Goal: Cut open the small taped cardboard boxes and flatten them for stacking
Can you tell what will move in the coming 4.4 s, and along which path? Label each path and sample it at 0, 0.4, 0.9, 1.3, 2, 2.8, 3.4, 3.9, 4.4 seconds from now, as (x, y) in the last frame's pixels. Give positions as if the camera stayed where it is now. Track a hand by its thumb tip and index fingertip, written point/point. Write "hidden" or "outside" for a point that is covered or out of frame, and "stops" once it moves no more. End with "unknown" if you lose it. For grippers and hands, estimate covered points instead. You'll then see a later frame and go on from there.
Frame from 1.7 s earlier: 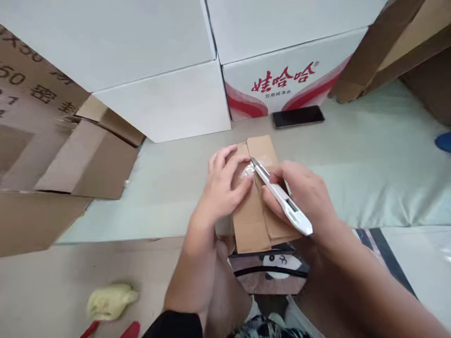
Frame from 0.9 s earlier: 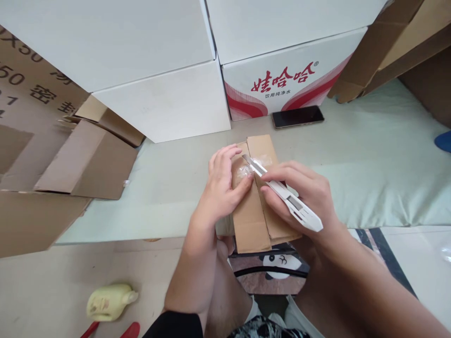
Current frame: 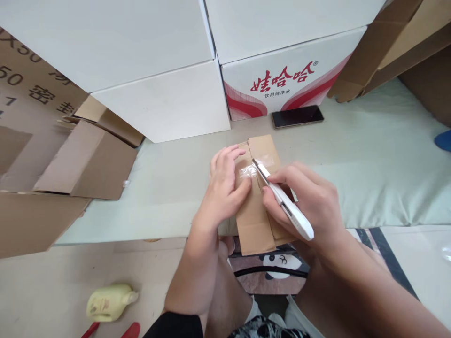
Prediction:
white utility knife: (284, 201) (286, 217) (293, 215) (288, 208) (286, 213) (288, 207) (286, 213) (291, 224) (307, 222)
right hand: (269, 186)/(273, 192) (270, 193)/(274, 203) (273, 192)/(277, 201) (270, 189)/(274, 195) (270, 193)/(274, 204) (271, 188)/(275, 196) (271, 193)/(274, 205) (274, 200)/(281, 214) (280, 197)/(285, 210)

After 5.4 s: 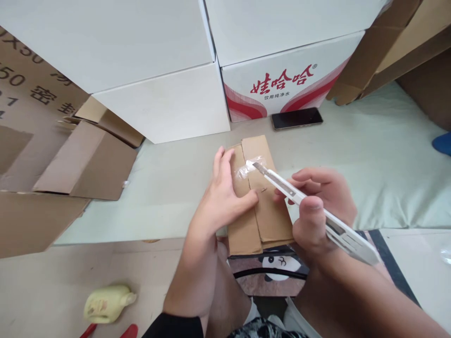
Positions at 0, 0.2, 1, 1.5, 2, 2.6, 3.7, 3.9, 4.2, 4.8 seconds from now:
small taped cardboard box: (256, 197) (256, 197) (268, 201) (270, 202) (268, 201) (265, 201) (252, 199) (250, 199) (254, 202) (267, 198)
white utility knife: (317, 214) (311, 199) (304, 209) (301, 210) (296, 214) (317, 219) (294, 159) (285, 169) (287, 169) (293, 171)
left hand: (255, 192)/(235, 150) (254, 193)/(234, 150) (274, 197)/(254, 154) (262, 191)/(257, 156) (256, 189)/(254, 159) (260, 176)/(247, 155) (242, 195)/(243, 159) (236, 195)/(237, 164) (241, 193)/(236, 163) (236, 196)/(237, 159)
right hand: (294, 198)/(285, 184) (284, 190)/(290, 175) (280, 188)/(272, 184) (278, 187)/(270, 175) (277, 190)/(269, 184) (280, 195)/(269, 192) (293, 170)/(291, 156) (290, 169)/(287, 158) (280, 196)/(262, 195) (319, 193)/(296, 199)

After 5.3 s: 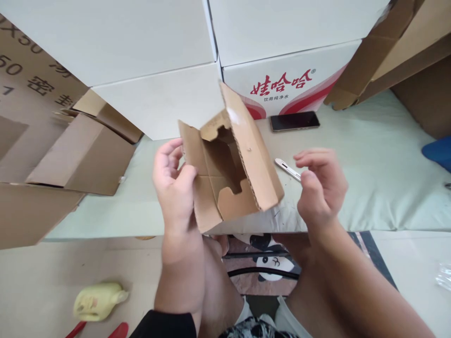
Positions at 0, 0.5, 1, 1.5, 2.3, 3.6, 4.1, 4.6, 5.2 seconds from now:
small taped cardboard box: (231, 161) (215, 139) (229, 130) (288, 100) (246, 112) (227, 133) (228, 136) (230, 137) (233, 141)
left hand: (197, 170)/(185, 143) (197, 174)/(205, 160) (223, 177)/(245, 182) (257, 187)/(278, 199) (252, 177)/(248, 177) unknown
right hand: (300, 172)/(291, 169) (269, 179)/(260, 166) (257, 175)/(250, 177) (260, 167)/(262, 177) (282, 160)/(276, 156) (288, 167)/(286, 147) (289, 168)/(287, 146) (288, 166)/(288, 141) (286, 166)/(286, 141)

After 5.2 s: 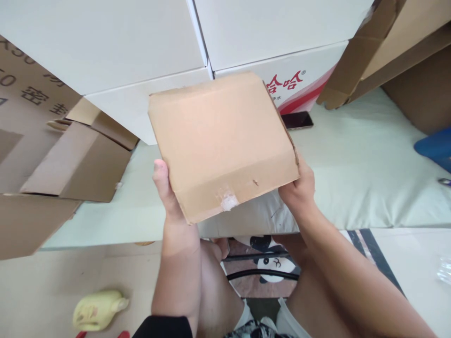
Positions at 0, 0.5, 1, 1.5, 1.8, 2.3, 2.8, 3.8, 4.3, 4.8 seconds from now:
small taped cardboard box: (224, 145) (228, 145) (228, 146) (228, 147) (231, 147) (240, 143) (220, 143) hidden hidden (279, 250)
left hand: (153, 154)/(190, 133) (165, 150)/(193, 132) (163, 150)/(195, 133) (170, 148)/(203, 138) (177, 149)/(200, 145) (197, 155)/(184, 145) (173, 152)/(190, 154) unknown
right hand: (279, 167)/(277, 143) (281, 167)/(279, 146) (279, 167)/(277, 145) (276, 166)/(272, 152) (279, 165)/(273, 152) (281, 164)/(277, 154) (286, 159)/(288, 150) unknown

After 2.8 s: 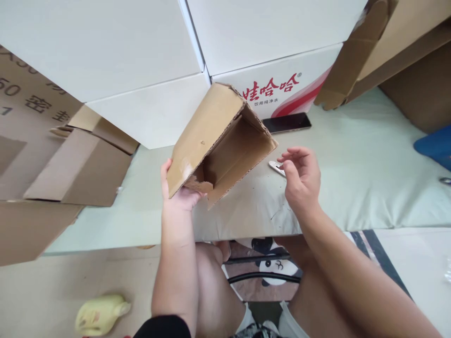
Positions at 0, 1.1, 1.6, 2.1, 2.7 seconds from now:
small taped cardboard box: (218, 146) hidden hidden (278, 252) (260, 215)

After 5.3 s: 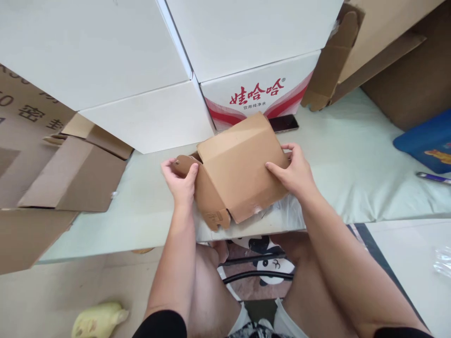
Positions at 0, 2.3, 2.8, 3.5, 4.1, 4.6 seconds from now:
small taped cardboard box: (236, 171) (371, 30) (366, 2) (344, 63) stops
right hand: (267, 164)/(279, 150) (337, 116)/(328, 108) (333, 113)/(333, 103) (333, 115)/(327, 115) (255, 155)/(253, 156) (209, 199)/(208, 194)

